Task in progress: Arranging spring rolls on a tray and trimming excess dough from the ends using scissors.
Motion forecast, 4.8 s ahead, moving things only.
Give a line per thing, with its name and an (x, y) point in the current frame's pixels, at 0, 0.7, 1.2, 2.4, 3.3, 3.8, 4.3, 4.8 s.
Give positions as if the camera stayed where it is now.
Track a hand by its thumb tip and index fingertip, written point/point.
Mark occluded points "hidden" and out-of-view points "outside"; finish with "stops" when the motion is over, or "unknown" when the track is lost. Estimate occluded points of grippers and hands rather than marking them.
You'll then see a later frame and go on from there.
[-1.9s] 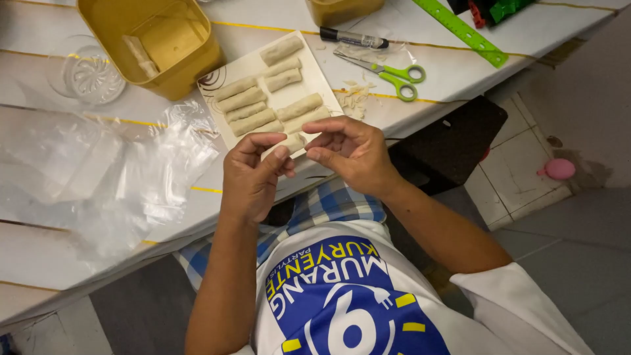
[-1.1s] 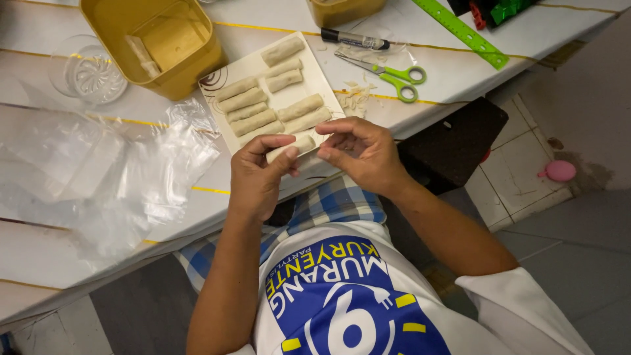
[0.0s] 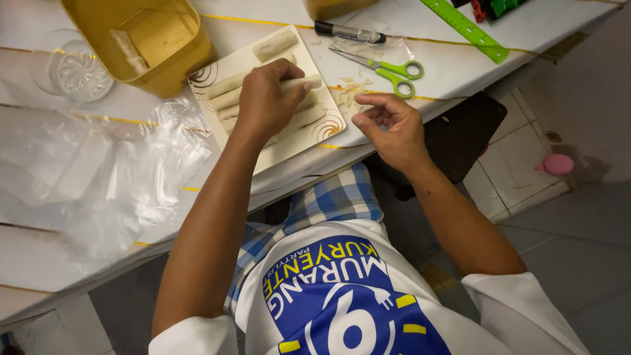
pale uncooked spring roll: (301, 85) (295, 89) (295, 89) (295, 78) (307, 104) (319, 115) (311, 111) (308, 119)
left hand: (306, 87)/(301, 81) (279, 74)/(289, 79) (276, 80)/(284, 74) (299, 76)/(291, 81) (311, 110)/(319, 93) (320, 122)/(316, 88) (307, 121)/(298, 102) (307, 130)/(292, 101)
right hand: (355, 117)/(358, 98) (361, 120)/(365, 102) (389, 95)/(392, 78) (414, 83)/(413, 67) (408, 87)/(406, 64) (325, 131)/(320, 90) (313, 129)/(313, 97) (306, 128)/(306, 106)

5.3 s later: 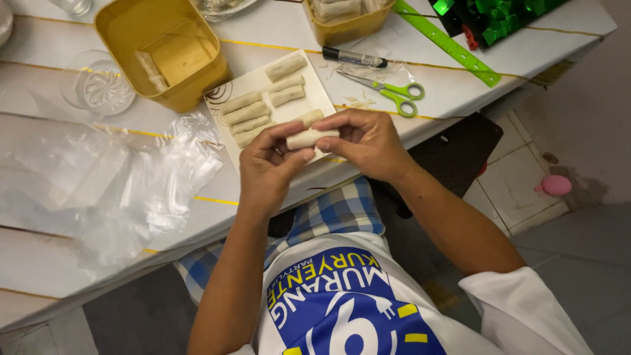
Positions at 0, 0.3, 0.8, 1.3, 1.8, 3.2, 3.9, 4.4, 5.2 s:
green-handled scissors: (385, 89) (385, 89) (385, 89) (385, 89) (385, 89) (385, 89) (387, 87) (383, 95) (399, 96)
pale uncooked spring roll: (313, 139) (320, 140) (321, 138) (311, 139) (309, 142) (320, 138) (311, 122) (308, 125) (312, 120)
left hand: (315, 152)/(299, 121) (315, 147)/(305, 127) (328, 154)/(305, 119) (306, 144)/(299, 126) (309, 147)/(303, 128) (327, 141)/(322, 127) (311, 125)/(311, 115) (311, 128)/(312, 115) (314, 117)/(317, 106)
right hand: (317, 142)/(316, 121) (323, 142)/(323, 121) (327, 139)/(326, 119) (313, 145)/(317, 121) (314, 151)/(314, 121) (334, 142)/(335, 118) (400, 106)/(401, 94) (406, 111)/(407, 99) (411, 126)/(413, 99)

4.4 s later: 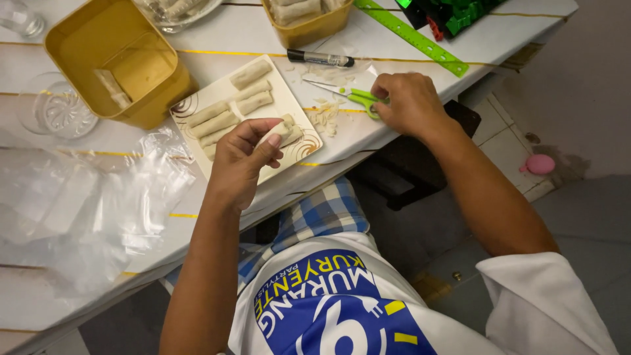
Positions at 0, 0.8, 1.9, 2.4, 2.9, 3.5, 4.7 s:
green-handled scissors: (353, 95) (367, 96) (337, 142) (340, 142) (336, 143) (338, 144) (351, 138)
pale uncooked spring roll: (275, 134) (279, 128) (297, 121) (295, 121) (297, 123) (296, 124) (302, 118)
left hand: (277, 137)/(278, 123) (280, 126)/(283, 113) (301, 118)/(302, 107) (301, 117)/(301, 104) (304, 118)/(304, 107) (309, 120)/(309, 110) (309, 114)/(311, 105)
right hand: (377, 109)/(377, 97) (382, 125)/(381, 98) (353, 177)/(348, 140) (352, 179)/(348, 140) (349, 179)/(344, 143) (355, 177)/(347, 145) (354, 172)/(351, 143)

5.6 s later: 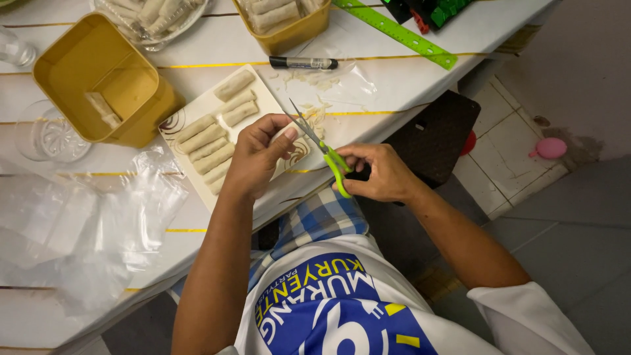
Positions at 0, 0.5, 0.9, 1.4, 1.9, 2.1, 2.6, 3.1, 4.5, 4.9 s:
left hand: (295, 130)/(297, 124) (297, 132)/(299, 123) (292, 128)/(293, 119) (295, 131)/(296, 120) (296, 130)/(296, 122) (294, 131)/(296, 123) (289, 128)/(292, 119) (284, 122)/(293, 115) (292, 133)/(292, 124) (295, 139)/(295, 130)
right hand: (339, 186)/(331, 156) (341, 181)/(334, 156) (342, 184)/(338, 156) (339, 187)/(335, 155) (339, 184)/(332, 157) (339, 181)/(334, 156) (337, 193)/(333, 170) (340, 179)/(335, 155) (336, 204)/(330, 178) (334, 201)/(330, 173)

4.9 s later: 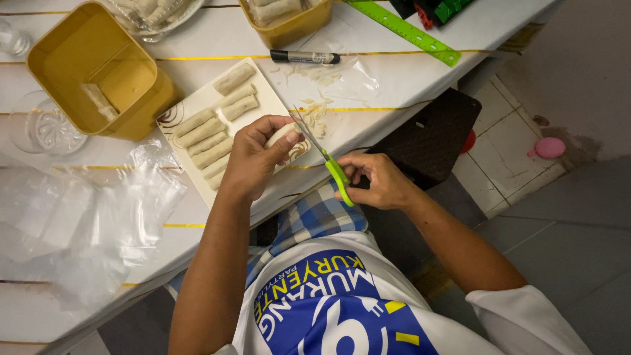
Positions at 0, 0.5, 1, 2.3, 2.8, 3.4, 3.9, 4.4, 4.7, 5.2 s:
green-handled scissors: (328, 161) (327, 160) (328, 161) (336, 93) (331, 89) stops
pale uncooked spring roll: (283, 135) (284, 137) (284, 137) (285, 134) (278, 136) (276, 149) (270, 147) (278, 158) (272, 165) (250, 188)
left hand: (297, 135)/(296, 125) (302, 135)/(300, 126) (300, 135)/(299, 127) (290, 129)/(298, 125) (286, 136)/(282, 115) (289, 149)/(284, 132) (278, 148)/(274, 133) (294, 172)/(274, 135) (274, 176)/(263, 155) (254, 196)/(247, 176)
right hand: (336, 198)/(331, 170) (337, 192)/(332, 168) (337, 195)/(332, 169) (361, 109)/(354, 87) (312, 155)/(306, 117) (296, 143)/(290, 122) (304, 127)/(293, 118) (293, 154)/(288, 135) (287, 168)/(284, 146) (260, 196)/(256, 178)

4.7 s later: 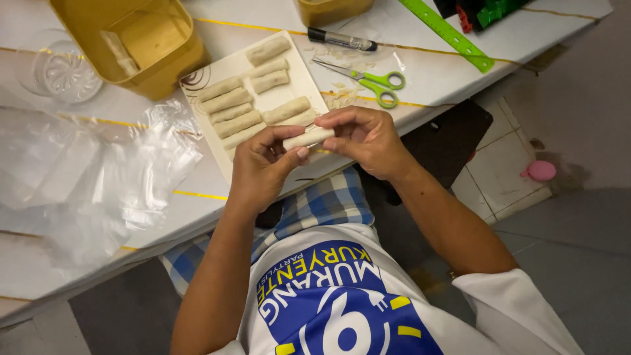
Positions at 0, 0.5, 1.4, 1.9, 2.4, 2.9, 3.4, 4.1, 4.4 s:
pale uncooked spring roll: (309, 138) (284, 158) (272, 81) (272, 75) stops
left hand: (305, 151)/(296, 127) (285, 167)/(278, 146) (266, 100)/(263, 80) (257, 95)/(264, 73) (241, 84)/(246, 70) (235, 81)/(244, 74) (229, 82)/(238, 71) (257, 79)/(253, 71) (259, 79)/(256, 71)
right hand: (324, 143)/(322, 120) (292, 168)/(290, 149) (272, 88)/(270, 75) (273, 78)/(270, 71) (289, 77)/(282, 62) (285, 85)/(278, 69) (283, 59)/(273, 45) (289, 51)/(274, 40) (289, 46)/(276, 36)

